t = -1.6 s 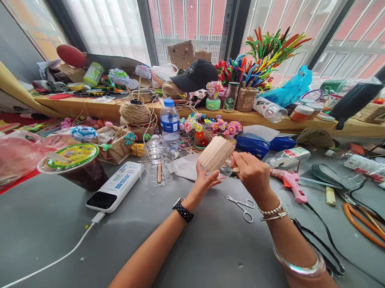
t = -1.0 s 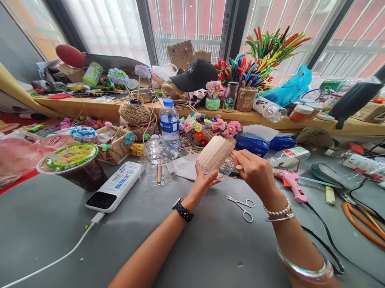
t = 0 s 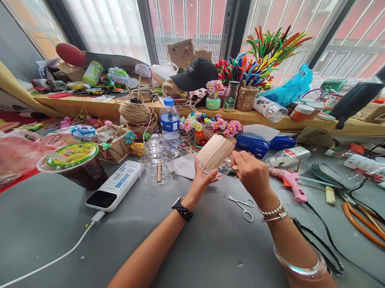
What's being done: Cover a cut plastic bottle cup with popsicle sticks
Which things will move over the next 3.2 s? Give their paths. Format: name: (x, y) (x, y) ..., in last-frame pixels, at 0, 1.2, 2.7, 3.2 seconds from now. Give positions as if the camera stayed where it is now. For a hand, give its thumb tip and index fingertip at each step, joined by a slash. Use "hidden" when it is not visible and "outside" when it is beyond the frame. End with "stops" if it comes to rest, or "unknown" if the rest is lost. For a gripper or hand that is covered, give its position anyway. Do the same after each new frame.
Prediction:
left hand: (218, 169)/(197, 153) (221, 179)/(194, 155) stops

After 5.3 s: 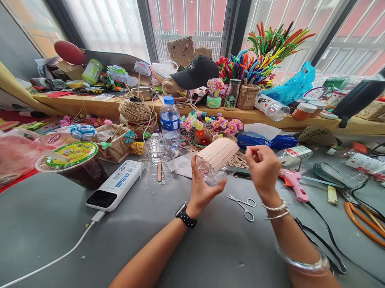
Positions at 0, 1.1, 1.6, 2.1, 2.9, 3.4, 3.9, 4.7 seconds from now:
wooden popsicle stick: hidden (236, 163) (235, 164) (235, 164) (243, 160) (242, 161) (239, 163) (237, 165)
right hand: (250, 151)/(247, 154) (235, 156)/(228, 154) (236, 157)/(228, 155) (236, 156)/(227, 153) (235, 155)/(226, 154) (237, 154)/(231, 157) (239, 157)/(232, 152) (236, 157)/(231, 154)

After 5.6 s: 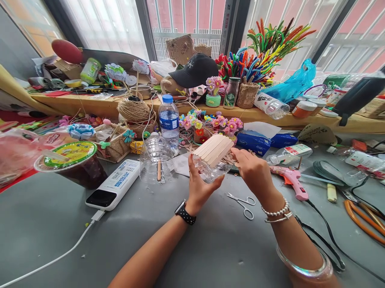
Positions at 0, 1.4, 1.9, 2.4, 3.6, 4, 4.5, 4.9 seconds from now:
wooden popsicle stick: (236, 164) (237, 162) (269, 150) (240, 160) hidden (238, 158) (237, 163) (238, 164)
right hand: (238, 156)/(231, 149) (234, 155)/(233, 158) (259, 145)/(257, 148) (235, 154)/(230, 152) (249, 149)/(246, 152) (233, 154)/(229, 152) (233, 156)/(230, 155) (235, 155)/(231, 157)

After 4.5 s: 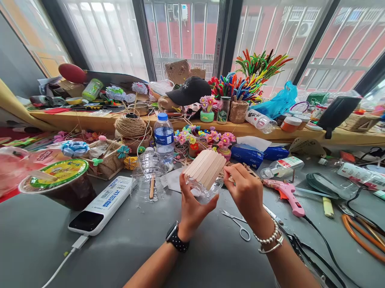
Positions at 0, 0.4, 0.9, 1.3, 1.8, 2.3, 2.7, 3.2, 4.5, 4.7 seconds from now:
clear plastic cup partly covered with popsicle sticks: (205, 174) (207, 173) (204, 172) (205, 171) (211, 172) (212, 174) (216, 177) (210, 177) (207, 175) (207, 175)
wooden popsicle stick: (230, 179) (232, 180) (235, 176) (238, 172) (224, 175) (221, 176) (220, 181) (219, 182) (213, 181) (213, 180)
left hand: (216, 195)/(182, 172) (216, 194)/(185, 171) (212, 194)/(183, 171) (211, 190)/(186, 169) (213, 192)/(191, 171) (212, 191)/(194, 168) (211, 192)/(197, 168) (201, 184)/(193, 168) (196, 183)/(189, 168) (196, 183)/(188, 167)
right hand: (226, 172)/(223, 170) (228, 171)/(224, 172) (254, 159)/(244, 160) (248, 157)/(237, 162) (225, 175)/(229, 169) (223, 176)/(224, 167) (222, 183)/(218, 172) (214, 184)/(213, 176) (213, 177)/(211, 178) (213, 178)/(212, 180)

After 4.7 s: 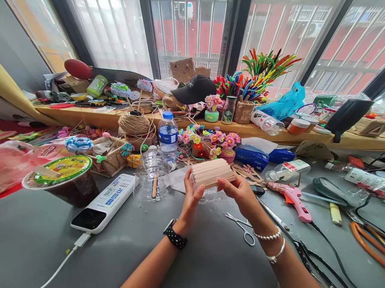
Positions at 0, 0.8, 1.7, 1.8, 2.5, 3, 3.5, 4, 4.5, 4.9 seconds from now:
clear plastic cup partly covered with popsicle sticks: (212, 177) (211, 178) (209, 177) (209, 177) (219, 180) (220, 184) (204, 174) (198, 172) (197, 170) (198, 167)
wooden popsicle stick: (219, 182) (218, 185) (218, 182) (218, 182) (225, 183) (227, 192) (244, 189) (239, 208) stops
small silver scissors: (242, 226) (242, 226) (242, 226) (242, 226) (242, 226) (242, 226) (242, 226) (242, 226) (242, 230) (239, 219)
left hand: (201, 185)/(192, 168) (203, 185)/(193, 169) (203, 185)/(190, 170) (204, 185)/(190, 170) (208, 189)/(200, 169) (213, 193)/(208, 171) (202, 182)/(200, 167) (190, 177)/(194, 169) (195, 178)/(194, 170) (185, 173)/(198, 169)
right hand: (219, 180)/(218, 182) (218, 179)/(217, 183) (220, 177)/(220, 189) (220, 177)/(220, 190) (226, 176)/(228, 189) (227, 181)/(230, 193) (236, 185)/(240, 199) (236, 203)/(233, 199) (261, 241)/(251, 230) (253, 227)/(251, 230)

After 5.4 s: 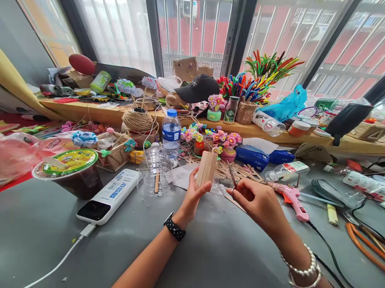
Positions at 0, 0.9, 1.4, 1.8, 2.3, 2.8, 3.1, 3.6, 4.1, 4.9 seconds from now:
clear plastic cup partly covered with popsicle sticks: (209, 174) (214, 175) (214, 175) (214, 175) (216, 176) (216, 177) (216, 177) (216, 177) (214, 176) (210, 175)
small silver scissors: (234, 181) (244, 187) (243, 185) (244, 184) (249, 183) (249, 184) (251, 184) (250, 184) (241, 182) (232, 190)
left hand: (209, 182)/(202, 168) (214, 185)/(202, 168) (211, 183)/(202, 169) (211, 183)/(202, 170) (214, 186)/(203, 170) (215, 188)/(204, 169) (215, 188)/(205, 170) (214, 187)/(205, 170) (212, 182)/(205, 173) (214, 187)/(199, 171)
right hand: (232, 190)/(242, 197) (250, 191)/(257, 194) (248, 190)/(255, 192) (250, 189)/(256, 190) (255, 187)/(261, 188) (256, 186)/(264, 192) (256, 185)/(265, 194) (256, 186)/(261, 194) (240, 188)/(250, 197) (241, 197)/(224, 212)

